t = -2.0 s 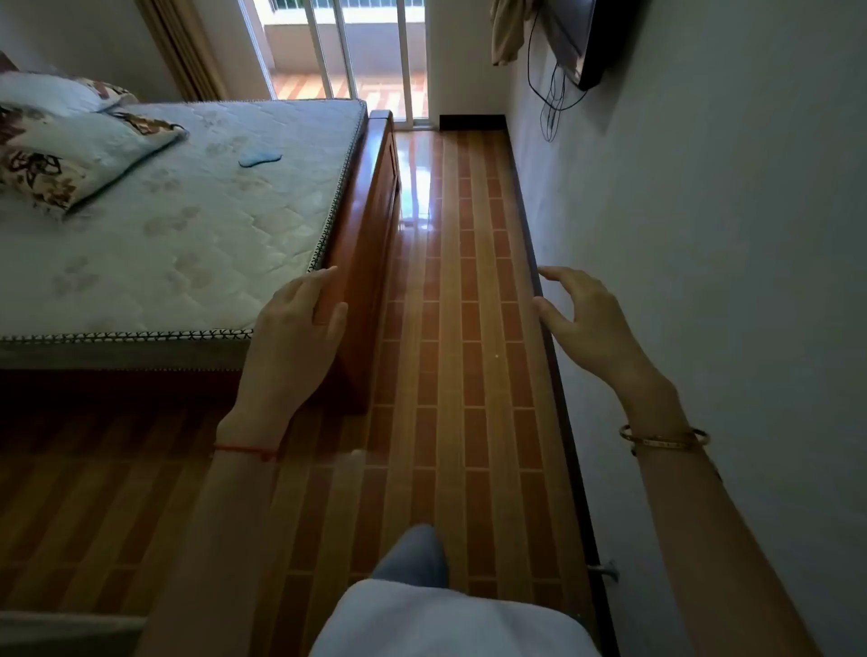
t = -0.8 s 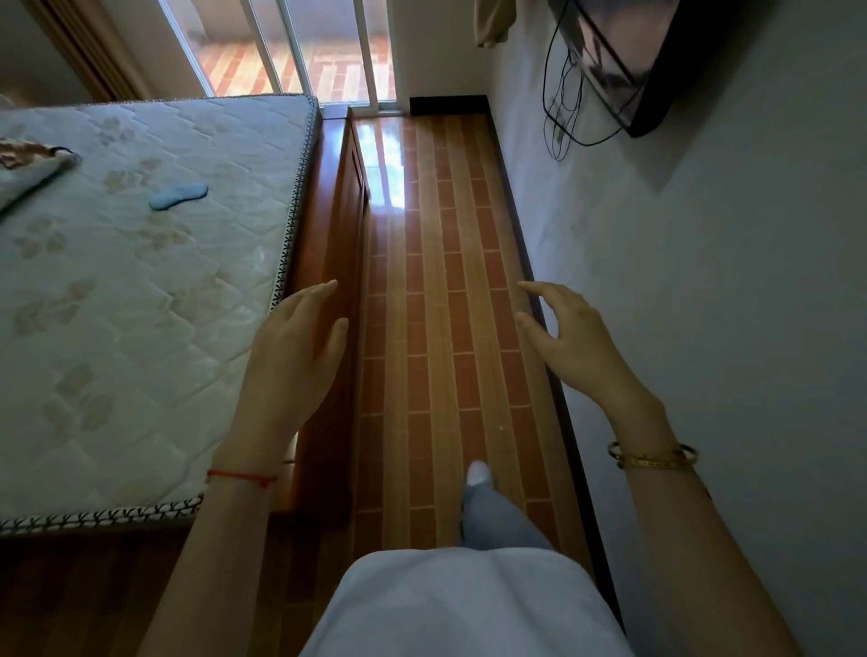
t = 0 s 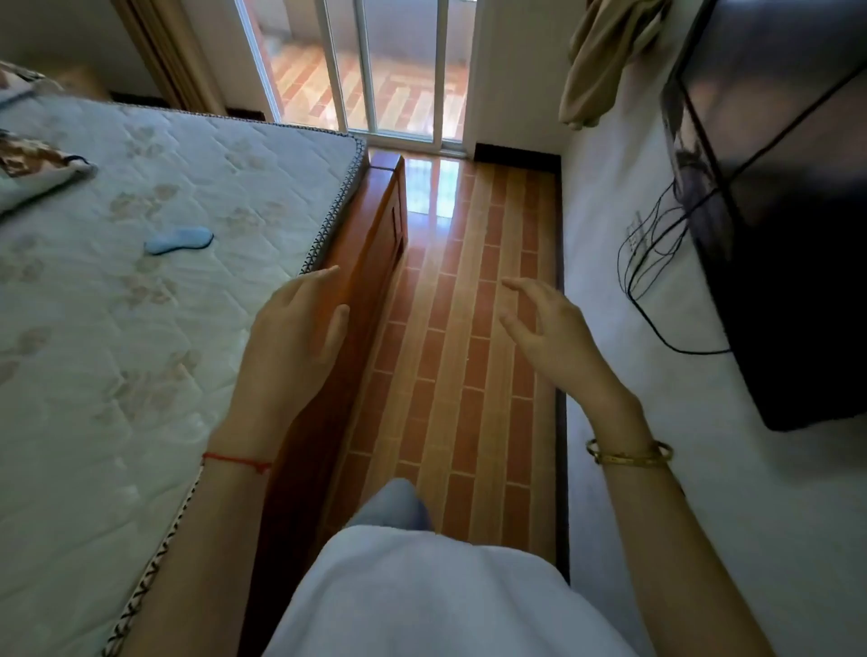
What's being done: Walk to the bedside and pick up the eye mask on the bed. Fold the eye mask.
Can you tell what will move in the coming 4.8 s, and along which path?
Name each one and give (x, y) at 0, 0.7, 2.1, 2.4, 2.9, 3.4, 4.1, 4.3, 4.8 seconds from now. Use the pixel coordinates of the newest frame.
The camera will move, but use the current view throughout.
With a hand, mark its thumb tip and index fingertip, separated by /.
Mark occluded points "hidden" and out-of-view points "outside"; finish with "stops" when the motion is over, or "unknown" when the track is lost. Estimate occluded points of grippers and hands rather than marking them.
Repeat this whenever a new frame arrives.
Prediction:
light blue eye mask: (179, 240) (179, 240) (179, 240) (179, 240) (179, 240) (179, 240) (179, 232) (191, 219) (235, 268)
left hand: (341, 307)/(334, 269) (331, 124)/(324, 105) (214, 117)/(190, 113) (186, 127)/(163, 123) (170, 161)/(154, 158) (203, 221)/(187, 220) (190, 221)/(189, 222) (185, 206)/(184, 205) (224, 270)/(228, 272)
right hand: (500, 308)/(500, 275) (424, 121)/(422, 107) (254, 92)/(240, 91) (231, 105)/(219, 104) (187, 129)/(179, 130) (203, 191)/(196, 190) (212, 207)/(208, 209) (212, 202)/(207, 205) (237, 228)/(230, 231)

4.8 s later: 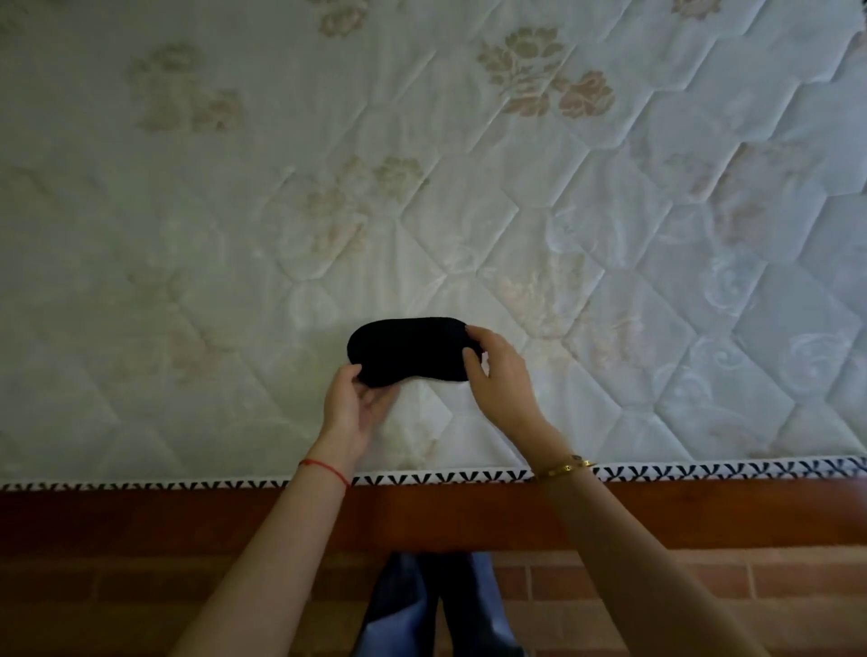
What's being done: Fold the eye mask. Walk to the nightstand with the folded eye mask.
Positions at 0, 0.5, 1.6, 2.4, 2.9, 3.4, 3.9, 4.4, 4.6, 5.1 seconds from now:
light blue eye mask: (413, 350) (410, 346) (447, 351) (445, 350) (450, 356) (453, 410) outside outside outside hidden
left hand: (366, 362)/(379, 358) (366, 361)/(368, 359) (424, 371)/(430, 339) (431, 382)/(408, 326) (434, 376)/(421, 349) (423, 450)/(411, 401) outside/(428, 646) outside unknown
right hand: (467, 348)/(468, 326) (414, 369)/(417, 339) (476, 357)/(488, 328) (454, 375)/(478, 325) (484, 371)/(483, 351) (490, 434)/(495, 391) outside/(576, 640) outside outside unknown

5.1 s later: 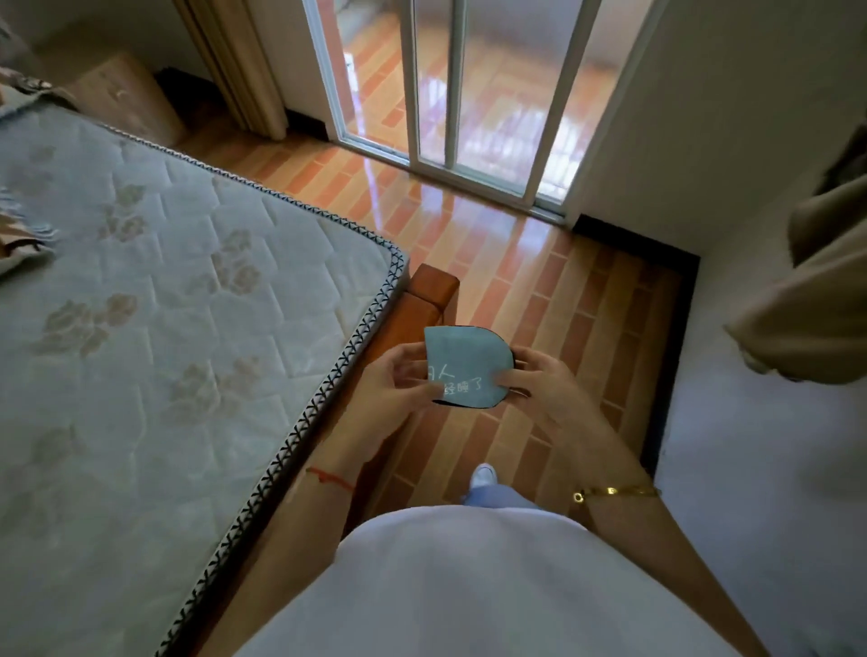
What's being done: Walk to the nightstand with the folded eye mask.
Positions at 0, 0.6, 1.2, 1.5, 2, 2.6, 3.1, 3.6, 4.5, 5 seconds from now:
light blue eye mask: (467, 366) (613, 261) (628, 111) (600, 64) (546, 12) (462, 0) outside outside outside outside
left hand: (442, 393)/(434, 353) (593, 273)/(584, 244) (608, 125)/(603, 104) (587, 77)/(577, 57) (546, 26)/(524, 13) (466, 12)/(439, 10) outside outside outside outside
right hand: (490, 380)/(489, 354) (637, 274)/(632, 258) (649, 116)/(645, 109) (617, 73)/(611, 60) (562, 11)/(551, 7) outside outside outside outside outside

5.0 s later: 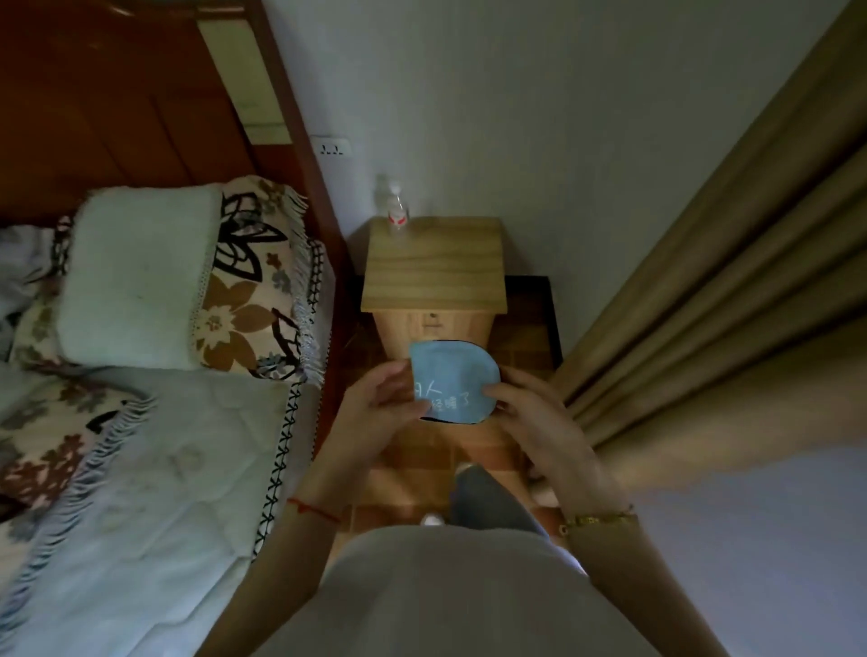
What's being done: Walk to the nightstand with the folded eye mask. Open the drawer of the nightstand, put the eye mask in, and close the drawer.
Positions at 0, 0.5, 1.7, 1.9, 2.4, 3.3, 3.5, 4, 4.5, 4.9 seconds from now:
light blue eye mask: (454, 381) (457, 276) (444, 351) (448, 348) (444, 346) (448, 360) (448, 362) (446, 358) (437, 332) (434, 336)
wooden nightstand drawer with lock: (432, 324) (432, 324) (432, 324) (432, 324) (430, 324) (431, 367) (431, 373) stops
left hand: (430, 408)/(419, 365) (440, 301)/(433, 273) (433, 356)/(430, 345) (428, 341)/(431, 341) (427, 329)/(434, 330) (426, 373)/(431, 374) (426, 379)/(430, 381) (422, 369)/(428, 376) (428, 336)/(422, 326) (426, 341)/(421, 332)
right hand: (479, 386)/(477, 370) (479, 286)/(476, 274) (455, 354)/(453, 348) (457, 351)/(456, 346) (453, 348)/(451, 344) (458, 362)/(457, 356) (457, 364)/(457, 358) (455, 361)/(454, 355) (446, 334)/(448, 326) (442, 339)/(444, 334)

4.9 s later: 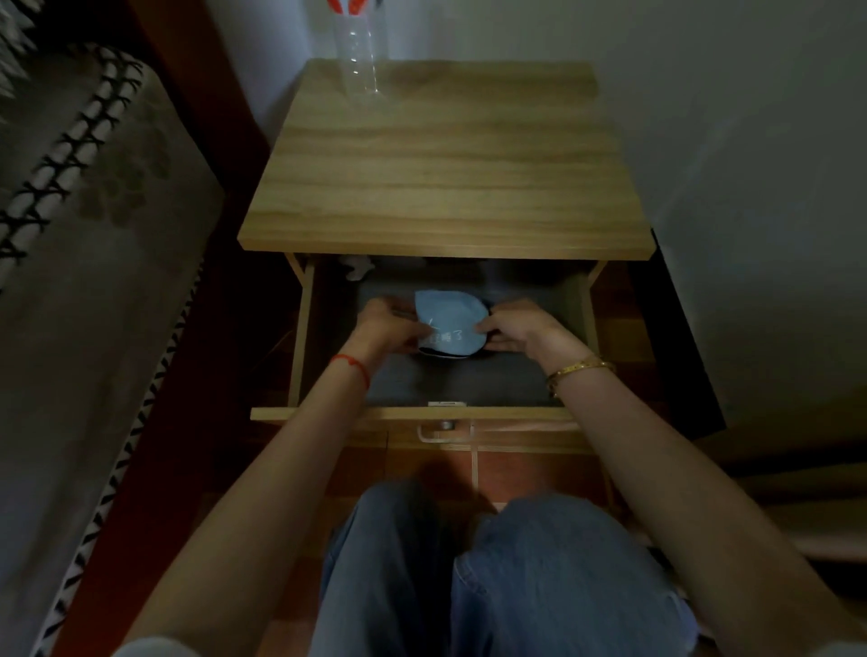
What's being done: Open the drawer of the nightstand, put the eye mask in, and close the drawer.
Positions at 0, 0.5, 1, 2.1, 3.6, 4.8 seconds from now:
light blue eye mask: (451, 324) (449, 328) (449, 327) (445, 346) (445, 346) hidden
wooden nightstand drawer with lock: (446, 429) (446, 429) (446, 429) (446, 429) (447, 401) (444, 300)
left hand: (432, 336)/(418, 314) (426, 343)/(416, 321) (428, 344)/(418, 319) (431, 414)/(431, 416) (415, 410)/(434, 406) (414, 302)/(429, 292)
right hand: (471, 331)/(474, 320) (473, 329)/(476, 321) (476, 327)/(479, 322) (503, 341)/(494, 344) (499, 407)/(489, 386) (480, 319)/(474, 281)

